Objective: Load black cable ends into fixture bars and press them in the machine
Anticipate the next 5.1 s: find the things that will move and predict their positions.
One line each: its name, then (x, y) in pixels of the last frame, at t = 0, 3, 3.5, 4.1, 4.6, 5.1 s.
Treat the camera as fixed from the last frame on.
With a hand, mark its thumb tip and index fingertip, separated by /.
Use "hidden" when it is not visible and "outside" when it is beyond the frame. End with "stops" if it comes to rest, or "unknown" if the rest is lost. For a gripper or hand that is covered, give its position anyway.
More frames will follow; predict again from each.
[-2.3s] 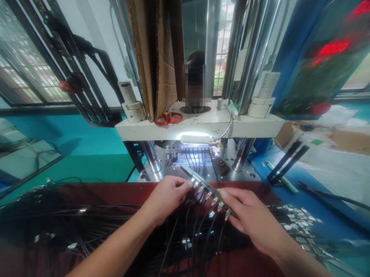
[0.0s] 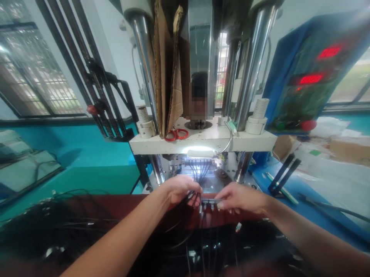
metal fixture bar: (219, 202) (201, 206) (207, 207) (208, 206) (205, 206) (203, 205)
bunch of black cables with metal ends: (213, 239) (203, 239) (203, 243) (201, 243) (201, 243) (206, 244)
bunch of black cables with molded plugs: (194, 192) hidden (112, 190) stops
right hand: (218, 206)/(217, 211) (196, 194)/(195, 190) unknown

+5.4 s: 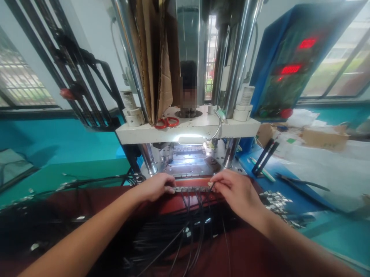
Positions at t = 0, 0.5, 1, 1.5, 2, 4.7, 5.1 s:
metal fixture bar: (193, 189) (193, 189) (192, 189) (191, 189) (191, 190) (190, 152) hidden
bunch of black cables with metal ends: (198, 225) (196, 223) (197, 224) (197, 223) (199, 223) (185, 182) (185, 182)
left hand: (175, 192)/(175, 192) (175, 192)/(175, 192) (174, 192)/(174, 192) (174, 193)/(175, 193) (173, 193)/(174, 194) (178, 153)/(175, 152) (180, 188)/(176, 181)
right hand: (216, 183)/(211, 184) (215, 183)/(210, 182) (214, 188)/(210, 189) (214, 191)/(212, 197) (211, 189)/(205, 194) (204, 146)/(205, 146) (200, 155)/(200, 152)

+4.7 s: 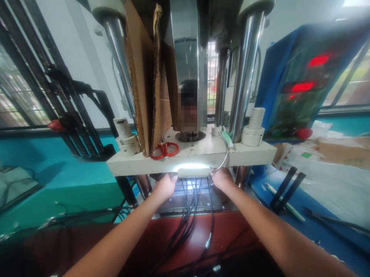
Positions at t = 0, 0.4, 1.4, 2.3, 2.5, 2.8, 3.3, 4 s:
left hand: (181, 180)/(178, 178) (181, 235)/(177, 221) (190, 226)/(186, 222) (185, 217)/(183, 213) (185, 217)/(183, 213) (185, 218)/(183, 212) (184, 219)/(182, 212) (183, 221)/(181, 213)
right hand: (210, 169)/(212, 169) (206, 182)/(206, 177) (203, 179)/(204, 179) (200, 178)/(201, 180) (199, 178)/(200, 181) (196, 179)/(197, 179) (189, 181)/(192, 178) (185, 181)/(188, 178)

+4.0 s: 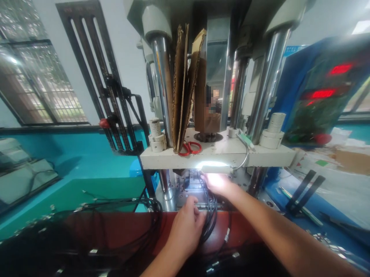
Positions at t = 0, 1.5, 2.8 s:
left hand: (203, 213)/(200, 206) (208, 177)/(212, 171) (208, 178)/(211, 172)
right hand: (201, 178)/(204, 176) (215, 180)/(214, 175) (212, 176)/(212, 174)

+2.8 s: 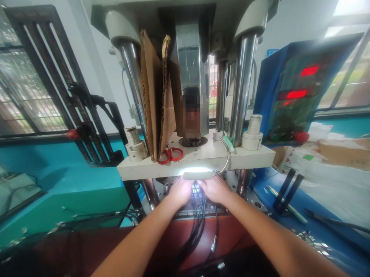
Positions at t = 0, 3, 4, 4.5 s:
bunch of black cables with metal ends: (198, 221) (195, 225) (195, 225) (190, 229)

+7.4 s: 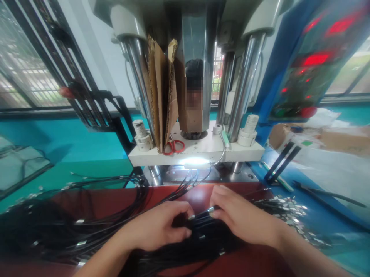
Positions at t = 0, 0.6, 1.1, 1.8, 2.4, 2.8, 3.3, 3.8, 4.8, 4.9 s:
bunch of black cables with metal ends: (201, 215) (200, 216) (200, 216) (202, 223) (201, 224) (198, 218) (218, 244) (215, 223) (201, 226) (200, 223)
left hand: (188, 235)/(189, 228) (190, 237)/(189, 229) (186, 229)/(187, 226) (187, 256)/(184, 241) (184, 246)/(187, 242) (184, 251)/(187, 243) (235, 251)/(241, 257) outside (207, 272)/(215, 255) (207, 272)/(214, 256)
right hand: (217, 212)/(218, 216) (214, 218)/(216, 221) (214, 217)/(214, 218) (219, 233)/(222, 230) (217, 233)/(220, 229) (234, 209)/(224, 210) (244, 247)/(223, 229) (205, 236)/(197, 209) (221, 253)/(200, 223) (227, 237)/(203, 207)

